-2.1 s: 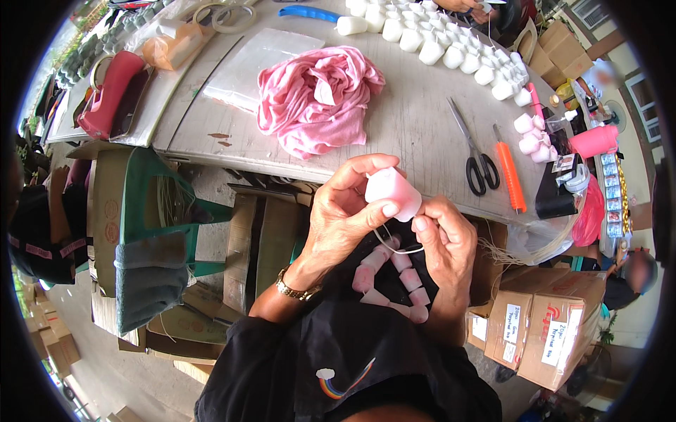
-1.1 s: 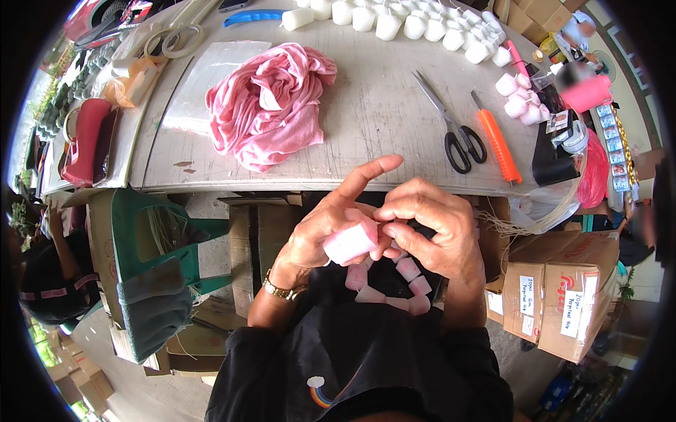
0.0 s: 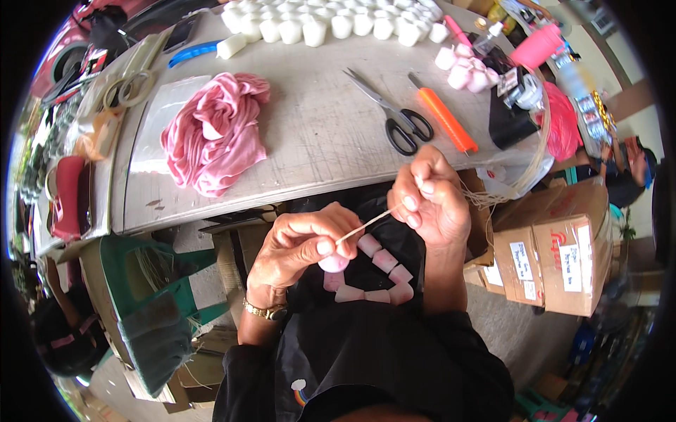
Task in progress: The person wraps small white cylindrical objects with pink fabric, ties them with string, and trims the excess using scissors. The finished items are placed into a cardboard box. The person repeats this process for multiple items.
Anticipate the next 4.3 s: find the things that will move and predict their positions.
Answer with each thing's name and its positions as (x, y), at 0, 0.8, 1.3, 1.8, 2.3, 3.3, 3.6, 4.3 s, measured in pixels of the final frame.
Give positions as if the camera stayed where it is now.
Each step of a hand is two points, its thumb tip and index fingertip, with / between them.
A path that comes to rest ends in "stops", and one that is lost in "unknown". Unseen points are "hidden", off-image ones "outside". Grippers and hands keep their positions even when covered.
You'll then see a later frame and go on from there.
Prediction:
single pink candle: (334, 260) hidden hidden hidden hidden hidden (424, 259) hidden
string of pink candles: (372, 276) (360, 272) (361, 278) (363, 278) (357, 282) (327, 292) (362, 306) (271, 258)
left hand: (328, 245)/(344, 252) (359, 230)/(363, 227) (359, 225)/(360, 228) (351, 217)/(349, 209) (355, 217)/(356, 209) (227, 122)/(257, 99) (407, 299)/(420, 199) unknown
right hand: (424, 183)/(423, 179) (372, 219)/(369, 202) (370, 219)/(370, 217) (363, 212)/(363, 205) (364, 209)/(364, 208) (356, 233)/(353, 239) (524, 236)/(479, 269) (351, 277)/(300, 233)

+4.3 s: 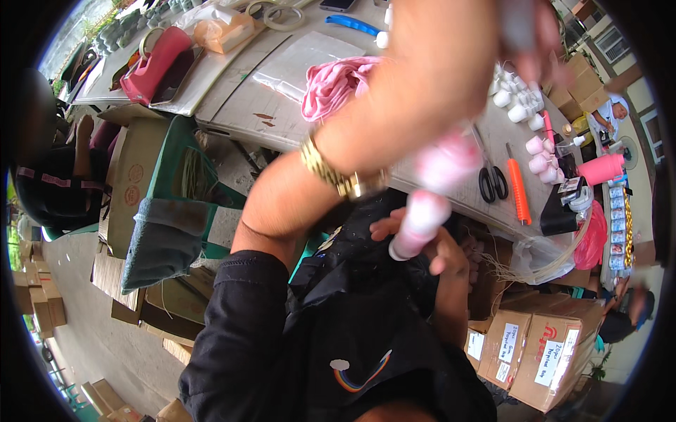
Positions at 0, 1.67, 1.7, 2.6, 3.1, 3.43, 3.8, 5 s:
single pink candle: hidden (407, 106) (399, 97) (400, 132) (433, 196) (424, 227) (394, 232) (305, 221)
string of pink candles: (428, 206) (346, 49) (341, 48) (341, 58) (325, 35) (338, 48) (361, 54) (354, 57)
pink cloth: (333, 87) (333, 87) (333, 87) (333, 87) (333, 87) (333, 87) (333, 87) (386, 86)
left hand: outside (375, 68)/(388, 72) (363, 60)/(380, 62) (373, 54)/(383, 64) outside (344, 18)/(329, 16) (386, 145)/(420, 165) (311, 198)/(316, 211)
right hand: (417, 268)/(390, 215) (401, 17)/(382, 39) (407, 32)/(391, 49) (385, 100)/(374, 121) (440, 161)/(405, 185) (435, 197)/(406, 220) (383, 212)/(385, 219) (495, 75)/(471, 63)

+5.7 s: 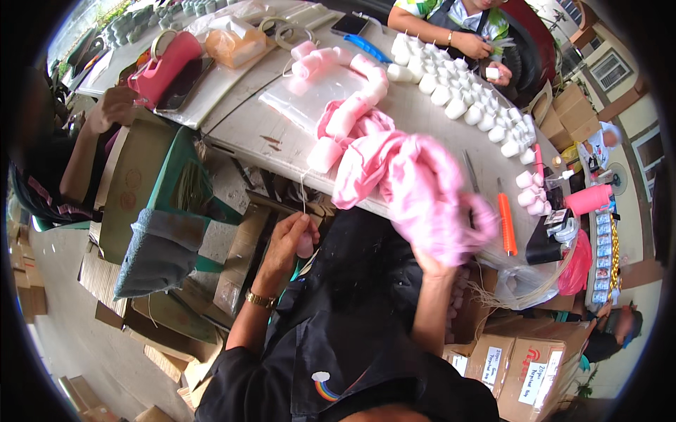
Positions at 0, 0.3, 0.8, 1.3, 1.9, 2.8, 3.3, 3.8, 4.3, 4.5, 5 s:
single pink candle: (304, 244) (306, 245) (295, 252) (298, 263) (326, 277) (279, 234) (323, 266) (348, 285) (343, 279) (348, 293) (350, 298)
string of pink candles: (359, 84) (366, 84) (353, 111) (344, 126) (343, 129) (322, 98) (337, 108) (363, 123) (368, 117) (370, 127) (371, 133)
pink cloth: (412, 185) (477, 202) (413, 264) (449, 264) (390, 283) (340, 238) (357, 240) (376, 252) (393, 254) (394, 268) (394, 277)
left hand: (306, 215)/(314, 231) (303, 213)/(311, 227) (293, 211)/(307, 230) (296, 221)/(309, 241) (321, 237)/(340, 260) (301, 245)/(288, 212) (350, 281)/(340, 268) (362, 309)/(356, 297) (358, 311)/(354, 295) (353, 323)/(352, 312) (355, 327)/(349, 318)
right hand: (491, 193)/(470, 164) (521, 208)/(509, 177) (459, 268)/(445, 244) (461, 265)/(449, 245) (405, 283)/(393, 270) (374, 222)/(357, 211) (403, 241)/(389, 226) (392, 249)/(378, 241) (366, 270)/(355, 261) (369, 278)/(358, 270) (369, 287)/(357, 278)

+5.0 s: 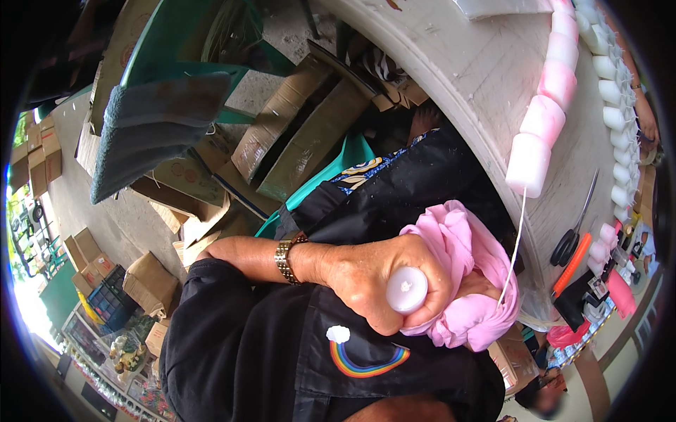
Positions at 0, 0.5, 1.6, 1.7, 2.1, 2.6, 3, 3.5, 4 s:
single pink candle: (407, 289) (404, 285) (548, 242) hidden (628, 154) (550, 106) hidden hidden hidden
string of pink candles: (556, 84) (547, 99) (623, 123) hidden (575, 25) outside (584, 29) (537, 12) hidden
pink cloth: (465, 276) (459, 280) (439, 231) stops
black-handled scissors: (576, 229) (576, 229) (576, 229) (576, 229) (576, 229) (576, 229) (576, 229) (576, 229) (580, 201)
left hand: (393, 330)/(394, 322) (383, 320)/(389, 311) (597, 205)/(564, 214) unknown
right hand: (433, 277)/(421, 242) (430, 278)/(418, 243) (529, 280)/(534, 266) (525, 254)/(551, 231) unknown

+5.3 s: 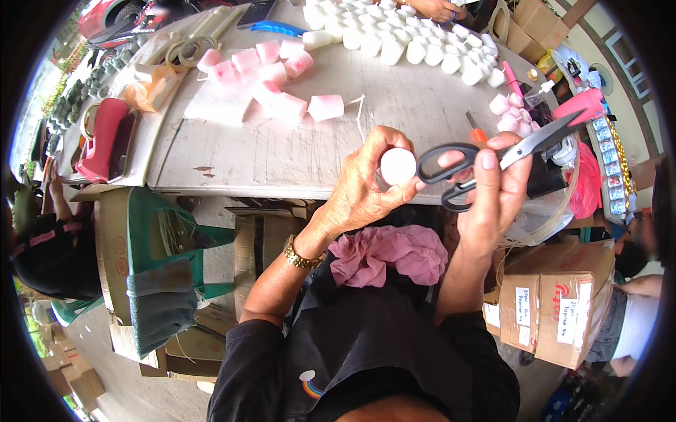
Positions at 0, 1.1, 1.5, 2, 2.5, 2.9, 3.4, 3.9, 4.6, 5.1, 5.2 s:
single pink candle: (397, 168) (400, 186) (371, 194) (358, 249) (302, 271) (282, 275) (294, 269) (297, 249) (390, 201) (513, 143) (512, 143)
string of pink candles: (271, 76) (267, 79) (265, 79) (272, 81) (253, 119) (238, 114) (251, 106) (278, 81) (292, 69) stops
black-handled scissors: (494, 161) (459, 190) (477, 178) (388, 264) (391, 269) (352, 275) (343, 264) (412, 142) (397, 118) stops
left hand: (420, 186)/(405, 154) (411, 183)/(400, 174) (394, 195)/(369, 165) (348, 243)/(350, 226) (289, 260)/(300, 200) (263, 247)/(310, 206) (282, 244)/(322, 202) (285, 229)/(302, 190) (367, 200)/(357, 134) (355, 197)/(365, 182) (353, 198)/(364, 186)
right hand: (483, 155)/(487, 145) (468, 176)/(469, 174) (479, 171)/(464, 167) (397, 295)/(371, 268) (401, 314)/(379, 273) (369, 314)/(343, 268) (362, 306)/(336, 270) (410, 178)/(421, 129) (377, 214)/(393, 181) (507, 152)/(520, 137) (494, 166)/(509, 151)

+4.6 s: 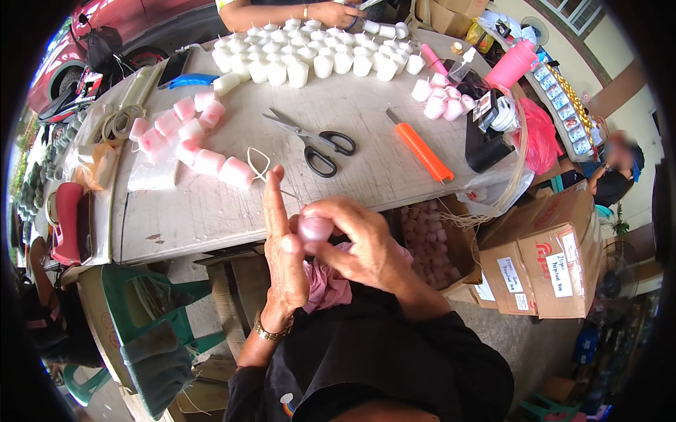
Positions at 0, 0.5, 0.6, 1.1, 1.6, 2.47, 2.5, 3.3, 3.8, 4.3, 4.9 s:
single pink candle: (315, 228) (444, 124) stops
string of pink candles: (188, 135) (192, 132) (194, 132) (187, 145) (175, 158) (177, 164) stops
orange utility knife: (421, 149) (421, 149) (421, 149) (525, 170) (368, 141) (328, 163) stops
left hand: (280, 239)/(270, 171) (286, 231)/(288, 216) (285, 233)/(289, 220) (318, 253)/(337, 237) (337, 262)/(339, 240) (273, 220)/(285, 206) (269, 217)/(282, 201) (275, 215)/(272, 211) (274, 218)/(267, 215) (266, 213)/(260, 209) (266, 218)/(262, 207)
right hand: (309, 242)/(312, 209) (440, 135)/(450, 116) (430, 154)/(441, 134) (504, 187)/(526, 175) (383, 155)/(378, 132) (288, 206)/(295, 202) (281, 215)/(287, 210) (281, 207)/(259, 200) (282, 205)/(262, 201) (273, 200)/(261, 196) (278, 198)/(268, 197)

